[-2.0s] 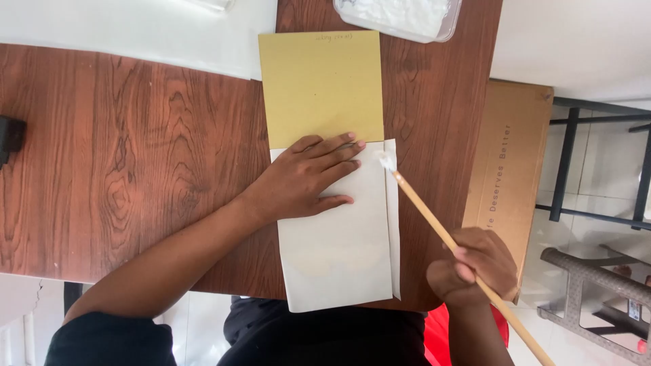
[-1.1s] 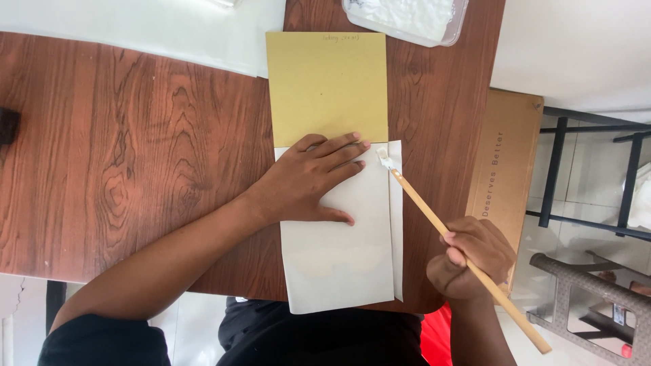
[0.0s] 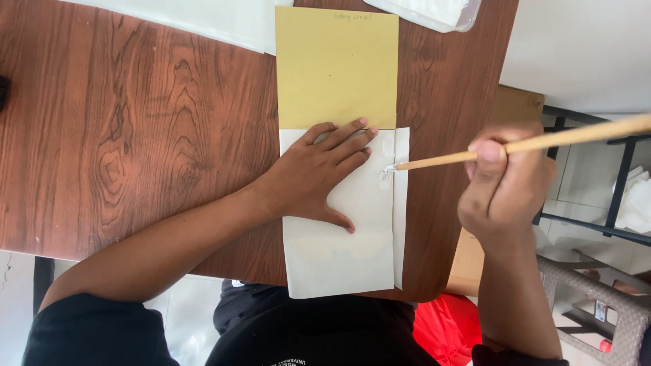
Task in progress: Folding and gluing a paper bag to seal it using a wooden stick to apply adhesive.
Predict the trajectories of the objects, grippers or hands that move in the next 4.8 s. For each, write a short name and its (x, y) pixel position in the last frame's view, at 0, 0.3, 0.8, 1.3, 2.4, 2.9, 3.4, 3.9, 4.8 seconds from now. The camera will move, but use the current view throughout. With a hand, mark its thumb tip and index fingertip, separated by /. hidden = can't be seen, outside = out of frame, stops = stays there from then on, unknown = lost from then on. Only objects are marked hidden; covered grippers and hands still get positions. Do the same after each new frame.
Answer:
wooden glue stick: (514, 148) (504, 229) (488, 251) (506, 267) (481, 273) (480, 301) (477, 230) (509, 254) (503, 222)
left hand: (356, 234)/(365, 153) (356, 234)/(365, 152) (356, 234)/(364, 154) (351, 244)/(366, 153) (359, 250)/(361, 156) stops
right hand: (493, 144)/(483, 147) (484, 221)/(464, 212) (470, 241)/(455, 229) (485, 255)/(469, 252) (463, 268)/(452, 257) (468, 297)/(456, 283) (466, 230)/(452, 209) (492, 249)/(469, 235) (501, 220)/(483, 207)

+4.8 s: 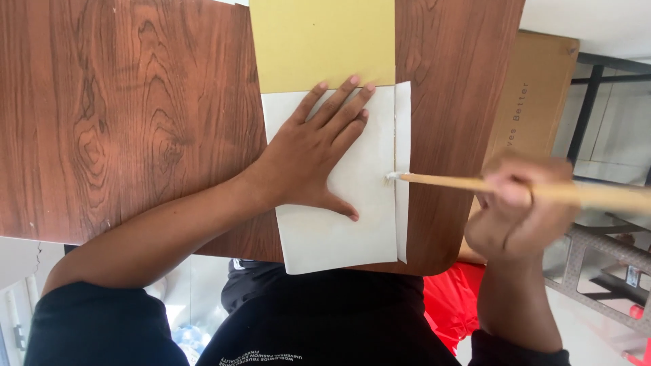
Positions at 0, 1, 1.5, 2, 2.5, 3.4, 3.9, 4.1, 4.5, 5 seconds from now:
wooden glue stick: (517, 189) (497, 293) outside outside outside (465, 309) (464, 308) (460, 316) (460, 312) (470, 324)
left hand: (360, 227)/(360, 116) (360, 226)/(361, 116) (359, 226)/(363, 115) (357, 228)/(353, 125) (358, 227)/(341, 137) (363, 229)/(343, 135) stops
right hand: (513, 186)/(494, 172) (502, 299)/(479, 276) outside outside outside (519, 364)/(506, 342) (507, 362)/(493, 340) (499, 356)/(479, 334) (486, 346)/(473, 327) (497, 355)/(482, 335)

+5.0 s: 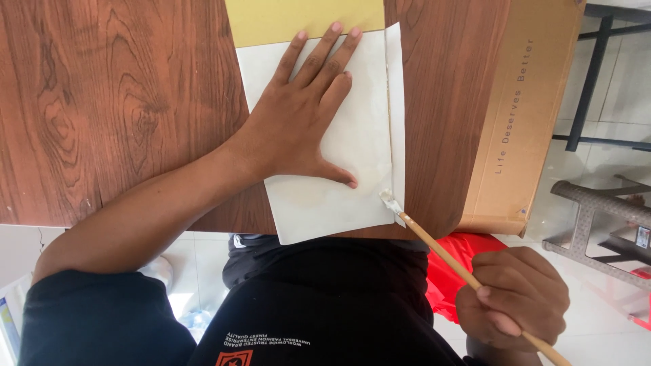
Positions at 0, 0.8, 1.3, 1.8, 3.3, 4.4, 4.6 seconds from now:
wooden glue stick: (474, 283) (532, 175) (502, 267) (464, 275) (494, 105) (500, 300) (492, 282)
right hand: (504, 312)/(487, 294) (513, 174)/(487, 180) (515, 279)/(486, 254) (484, 316)/(477, 289) (481, 112)/(462, 129) (540, 335)/(514, 309) (512, 291)/(496, 283)

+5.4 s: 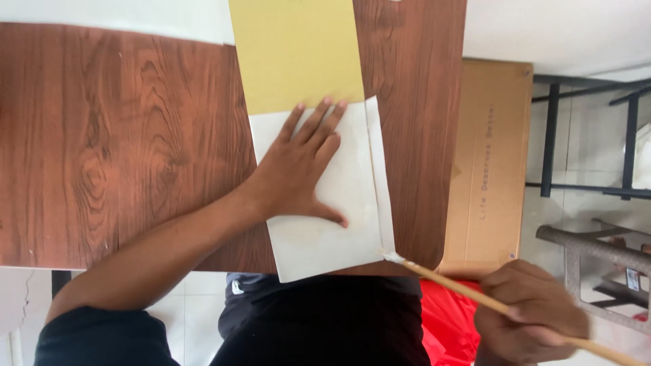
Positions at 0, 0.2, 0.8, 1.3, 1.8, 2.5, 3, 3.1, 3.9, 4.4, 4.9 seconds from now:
wooden glue stick: (511, 311) (541, 183) outside outside outside stops
left hand: (351, 230)/(329, 144) (355, 206)/(328, 143) (323, 138)/(321, 134) (324, 140)/(324, 137) (327, 143)/(324, 138) (354, 236)/(332, 148) (357, 225)/(346, 161) (357, 225)/(346, 161) (356, 225)/(345, 160) (355, 227)/(345, 160) (356, 222)/(346, 159)
right hand: (554, 338)/(526, 312) outside outside outside (466, 22)/(442, 47) (382, 263)/(392, 249) (378, 251)/(381, 258) (376, 251)/(379, 258) (373, 249)/(374, 255) (370, 249)/(373, 255) (366, 258)/(373, 265)

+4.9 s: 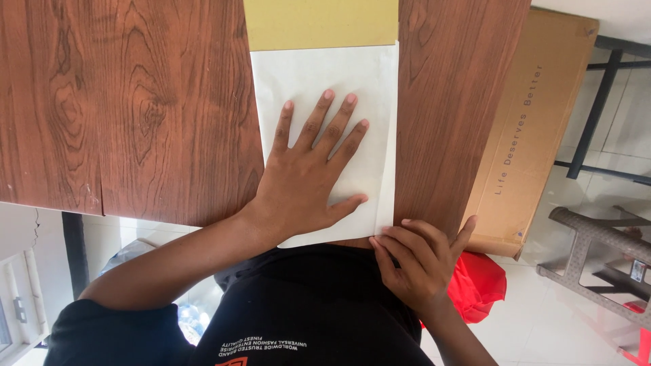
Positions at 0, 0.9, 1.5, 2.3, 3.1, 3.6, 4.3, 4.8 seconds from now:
left hand: (368, 195)/(366, 120) (375, 207)/(365, 123) (378, 210)/(367, 124) (373, 213)/(365, 124) (365, 215)/(365, 115) stops
right hand: (373, 235)/(381, 244) (395, 189)/(390, 154) (383, 204)/(384, 154) (398, 205)/(389, 146) (376, 174)/(391, 96) (392, 160)/(408, 85) (408, 155)/(379, 149) (419, 135)/(399, 155)

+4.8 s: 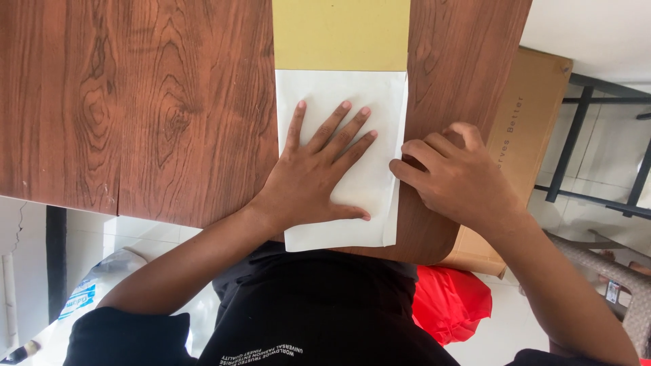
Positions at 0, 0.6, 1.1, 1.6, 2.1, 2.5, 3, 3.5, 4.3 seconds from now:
left hand: (374, 219)/(376, 130) (375, 219)/(374, 134) (381, 227)/(378, 136) (380, 221)/(377, 139) (387, 199)/(382, 135) (379, 190)/(375, 138) (379, 190)/(375, 135) (379, 192)/(375, 136) (384, 204)/(377, 135)
right hand: (425, 150)/(406, 167) (402, 215)/(417, 211) (391, 238)/(399, 241) (410, 242)/(413, 249) (394, 240)/(394, 249) (389, 240)/(388, 253) (387, 239)/(390, 243) (387, 238)/(392, 244) (399, 201)/(412, 196)

